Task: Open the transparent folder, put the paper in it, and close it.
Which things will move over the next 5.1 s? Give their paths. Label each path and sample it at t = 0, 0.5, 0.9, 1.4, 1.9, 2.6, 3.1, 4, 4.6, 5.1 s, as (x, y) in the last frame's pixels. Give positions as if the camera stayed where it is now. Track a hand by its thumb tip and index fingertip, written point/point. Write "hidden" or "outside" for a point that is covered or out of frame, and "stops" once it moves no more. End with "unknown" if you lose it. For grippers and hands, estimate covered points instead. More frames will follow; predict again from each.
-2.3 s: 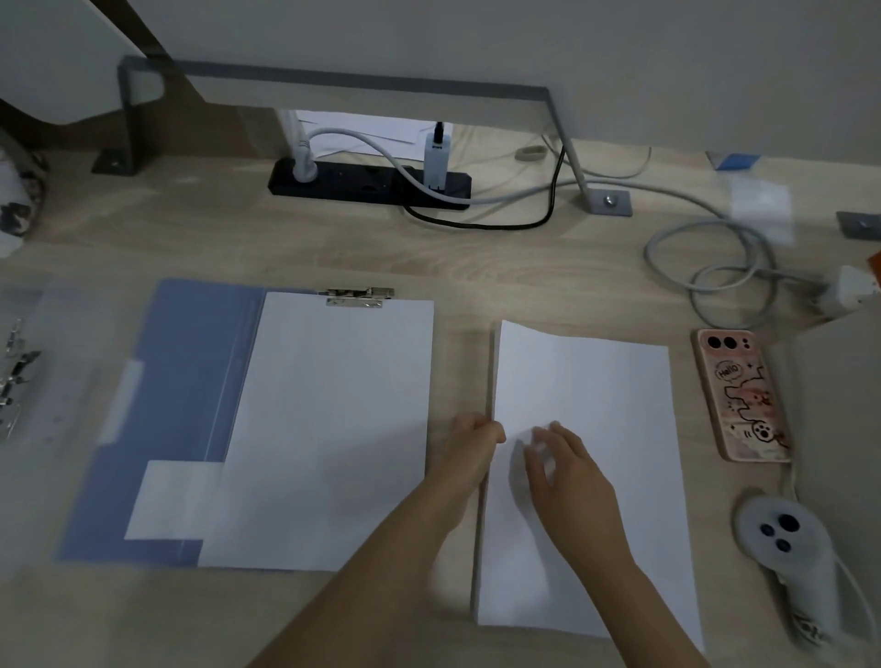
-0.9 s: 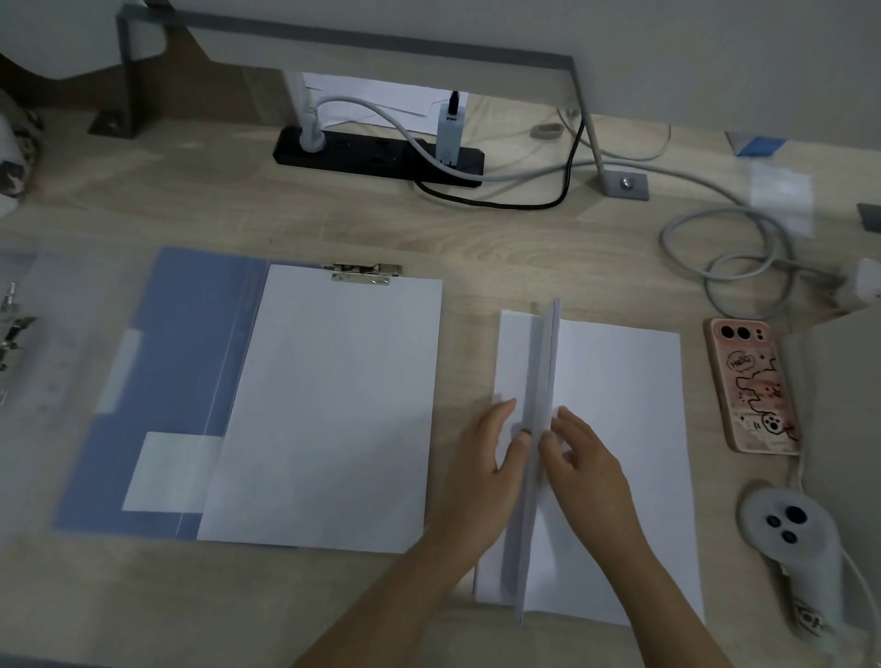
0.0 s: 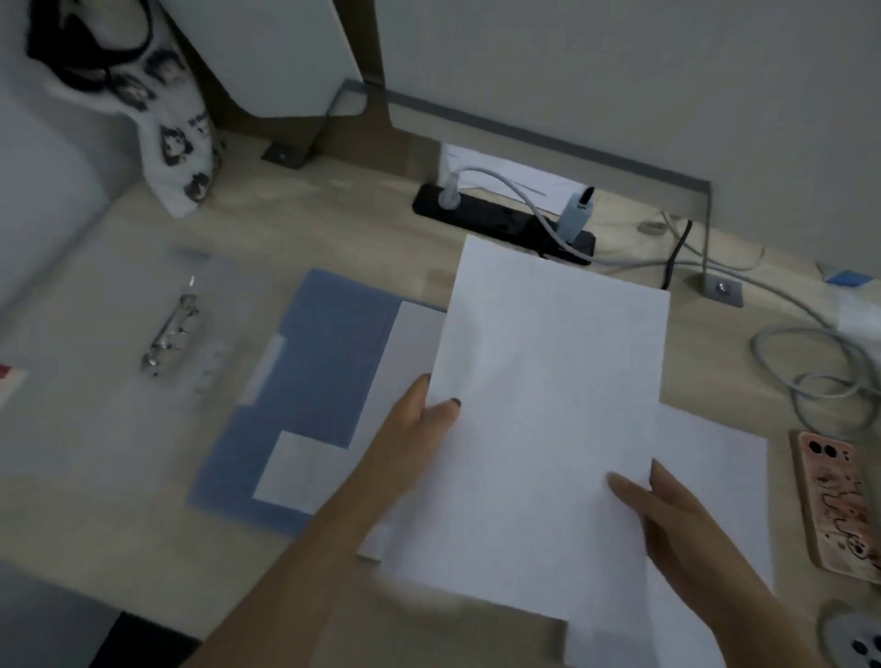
transparent clip folder: (324, 393) (386, 431) (389, 413) (377, 420) (354, 416) (331, 407) (346, 407) (290, 399) (454, 453) (390, 429)
sheaf of white paper: (537, 427) (240, 387) (234, 361) (223, 371) (225, 377) (227, 379) (225, 383) (219, 372) (445, 447) (387, 423)
left hand: (459, 396)/(474, 380) (143, 361)/(150, 347) (140, 309)/(166, 302) (158, 297)/(187, 299) (138, 298)/(160, 311) (118, 327)/(156, 350) (142, 363)/(153, 357) (74, 316)/(114, 298) (373, 448)/(361, 405) (305, 432)/(305, 415)
right hand: (608, 479)/(589, 451) (323, 413)/(320, 388) (304, 396)/(303, 373) (297, 404)/(291, 385) (295, 407)/(294, 389) (296, 411)/(300, 389) (297, 411)/(299, 392) (249, 407)/(286, 377) (546, 443)/(530, 426) (459, 460)/(478, 437)

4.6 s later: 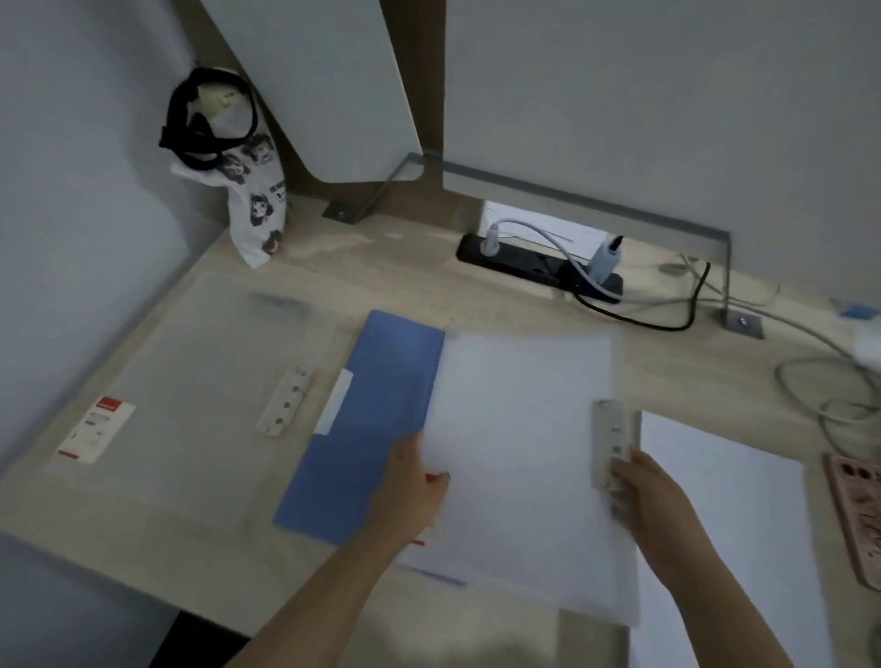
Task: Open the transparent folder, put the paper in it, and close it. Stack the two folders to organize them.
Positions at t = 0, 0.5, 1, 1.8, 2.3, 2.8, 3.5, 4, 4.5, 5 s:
transparent clip folder: (523, 475) (460, 455) (391, 424) (391, 424) (391, 424) (391, 425) (295, 411) (290, 403) stops
transparent clip folder: (200, 393) (200, 393) (200, 393) (202, 407) (468, 418) (561, 484) (505, 486) (503, 464) (431, 443) (422, 448)
blue folder: (365, 420) (365, 420) (365, 420) (365, 420) (365, 420) (324, 401) (226, 380) (238, 337) stops
sheaf of white paper: (520, 468) (460, 448) (397, 417) (397, 417) (397, 417) (403, 419) (308, 395) (275, 380) (275, 380) hidden
left hand: (447, 472)/(430, 433) (381, 457)/(378, 442) (249, 408)/(245, 382) (103, 359)/(78, 385) (383, 380)/(384, 389) (435, 452)/(418, 407) (358, 432)/(335, 386) (461, 427)/(443, 413) (320, 366)/(338, 370) (236, 390)/(260, 396)
right hand: (609, 465)/(591, 450) (523, 483)/(535, 462) (429, 409)/(434, 385) (264, 386)/(261, 381) (527, 435)/(554, 418) (651, 504)/(675, 477) (581, 503)/(594, 489) (613, 444)/(591, 419) (380, 444)/(375, 406) (460, 487)/(497, 424)

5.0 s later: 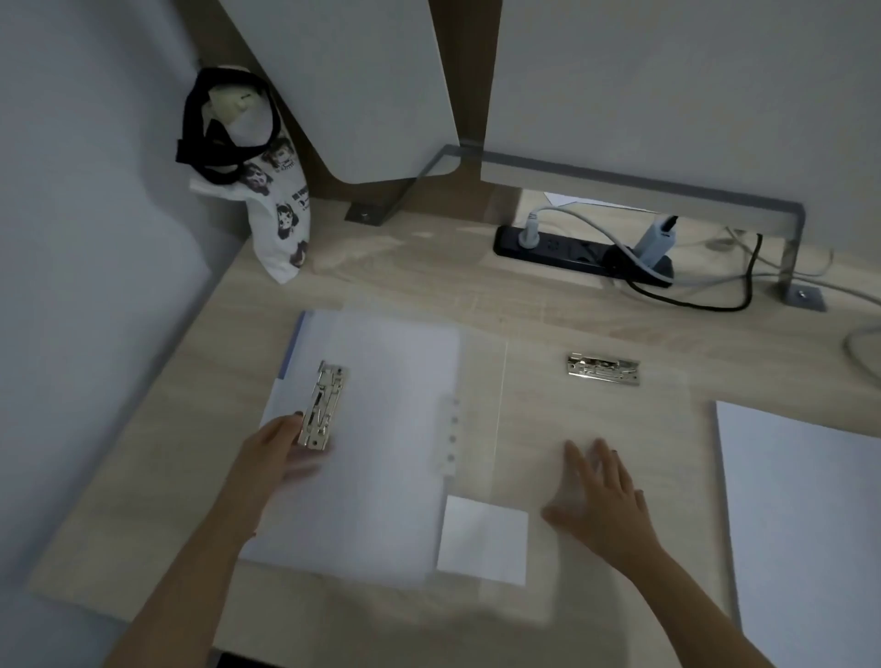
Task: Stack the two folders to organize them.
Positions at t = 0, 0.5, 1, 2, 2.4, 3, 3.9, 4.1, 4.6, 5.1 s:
transparent clip folder: (489, 461) (487, 460) (487, 463) (494, 468) (490, 476) (485, 477) (468, 474) (474, 468) (467, 456) (467, 456)
sheaf of white paper: hidden hidden hidden hidden hidden hidden hidden hidden (837, 566) (808, 559)
left hand: (295, 424)/(320, 427) (302, 450)/(326, 437) (310, 451)/(329, 451) (348, 333)/(337, 365) (534, 404)/(531, 381) (558, 403)/(539, 375) (553, 413)/(534, 377) (605, 426)/(573, 390) (749, 521)/(765, 532) (777, 525)/(788, 525)
right hand: (542, 502)/(569, 431) (543, 503)/(574, 432) (541, 502)/(576, 434) (551, 501)/(580, 435) (587, 413)/(599, 372) (585, 377)/(579, 346) (748, 426)/(735, 407) (807, 505)/(788, 483) (802, 558)/(777, 527) (787, 527)/(780, 511)

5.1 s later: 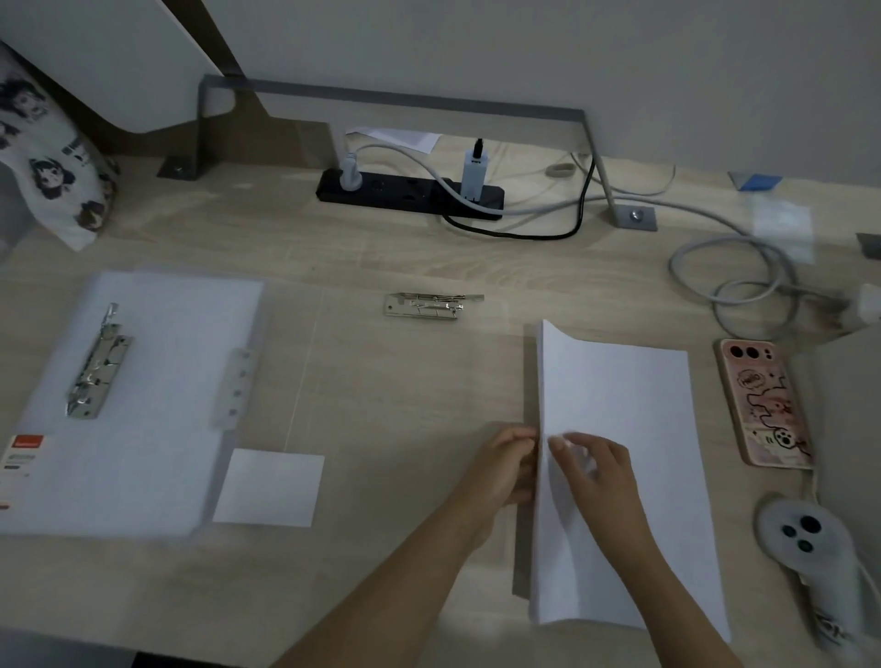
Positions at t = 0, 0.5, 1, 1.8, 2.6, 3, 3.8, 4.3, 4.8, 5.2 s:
sheaf of white paper: (578, 475) (562, 472) (560, 469) (562, 467) (562, 467) (610, 484) (408, 460) (407, 441) (409, 434) (409, 431)
left hand: (535, 444)/(553, 444) (550, 465)/(563, 435) (550, 465)/(563, 435) (551, 468)/(559, 435) (544, 463)/(544, 426) (546, 449)/(534, 428) (323, 439)/(331, 427) (316, 405)/(314, 422) (321, 401)/(319, 411) (323, 401)/(321, 416)
right hand: (551, 445)/(562, 432) (565, 448)/(562, 432) (569, 449)/(567, 431) (569, 451)/(565, 433) (576, 455)/(580, 436) (572, 451)/(554, 438) (476, 434)/(466, 440) (475, 418)/(470, 415) (476, 410)/(477, 401) (482, 411)/(490, 384)

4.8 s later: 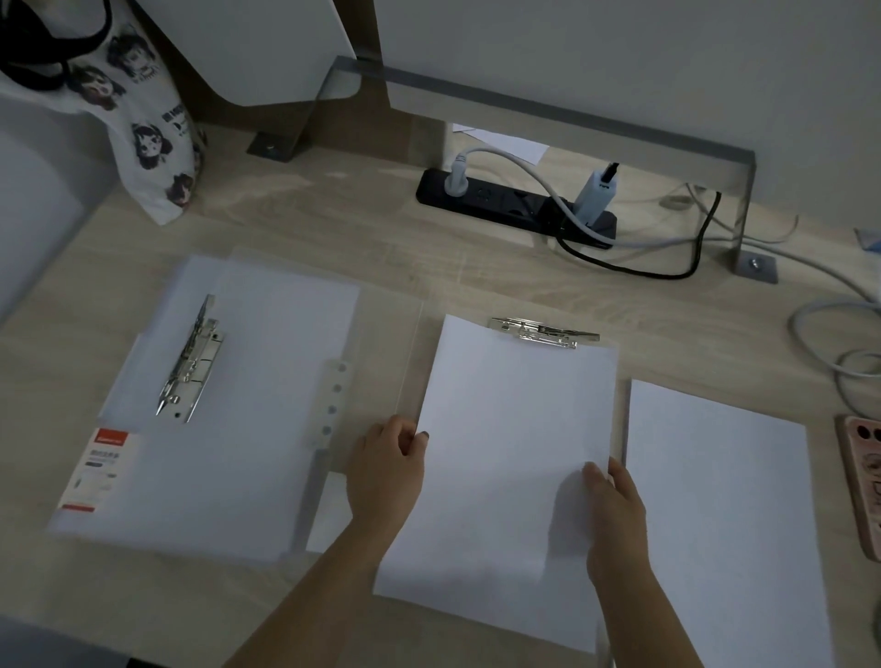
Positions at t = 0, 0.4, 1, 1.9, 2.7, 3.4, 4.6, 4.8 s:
sheaf of white paper: (507, 475) (505, 472) (505, 472) (506, 466) (503, 457) (512, 469) (503, 457) (503, 457)
stack of white paper: (727, 530) (727, 530) (727, 530) (727, 530) (727, 530) (727, 530) (774, 508) (678, 466)
left hand: (418, 428)/(416, 439) (419, 427)/(416, 443) (420, 428)/(414, 438) (454, 454)/(449, 405) (452, 453)/(451, 404) (451, 452)/(448, 406) (711, 461)/(674, 436) (618, 419)/(613, 403)
right hand: (588, 463)/(585, 450) (591, 463)/(599, 433) (597, 464)/(600, 434) (595, 360)/(604, 346) (522, 359)/(499, 310) (693, 461)/(717, 443) outside (821, 448)/(813, 448)

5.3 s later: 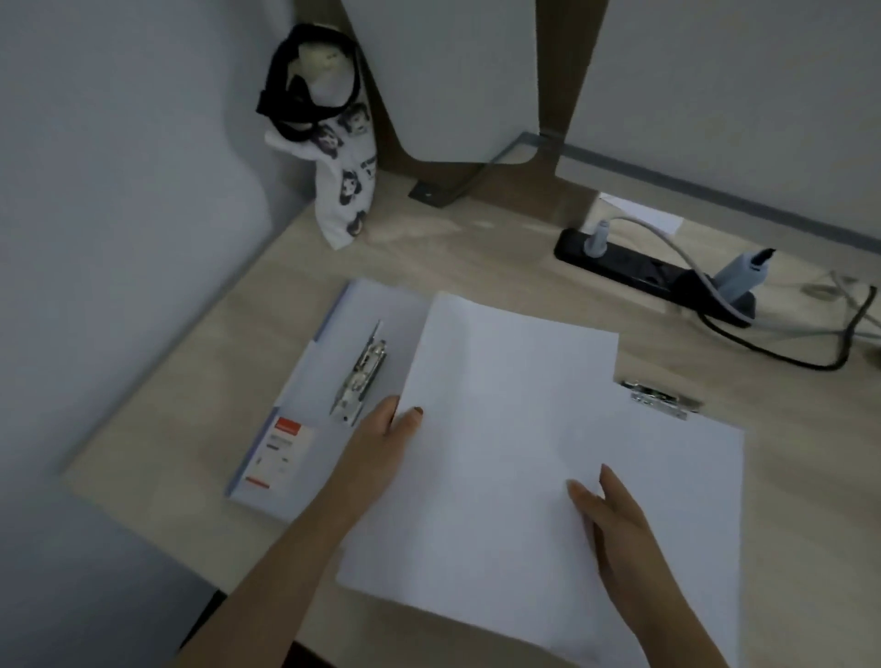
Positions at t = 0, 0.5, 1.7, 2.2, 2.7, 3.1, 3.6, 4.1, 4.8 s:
transparent clip folder: (523, 482) (523, 482) (529, 487) (530, 484) (532, 481) (533, 480) (538, 482) (548, 474) (622, 492)
stack of white paper: (489, 468) (467, 422) (440, 421) (438, 425) (436, 428) (439, 426) (438, 428) (439, 426) (636, 503)
left hand: (418, 405)/(428, 402) (337, 346)/(354, 336) (344, 370)/(358, 390) (346, 368)/(357, 397) (345, 377)/(347, 402) (342, 374)/(346, 400) (342, 412)/(355, 410) (340, 416)/(355, 414) (619, 467)/(640, 470)
right hand: (567, 481)/(587, 455) (525, 451)/(517, 426) (502, 448)/(493, 434) (501, 450)/(494, 432) (500, 453)/(493, 439) (501, 452)/(497, 429) (502, 451)/(497, 433) (501, 450)/(511, 433) (731, 463)/(635, 452)

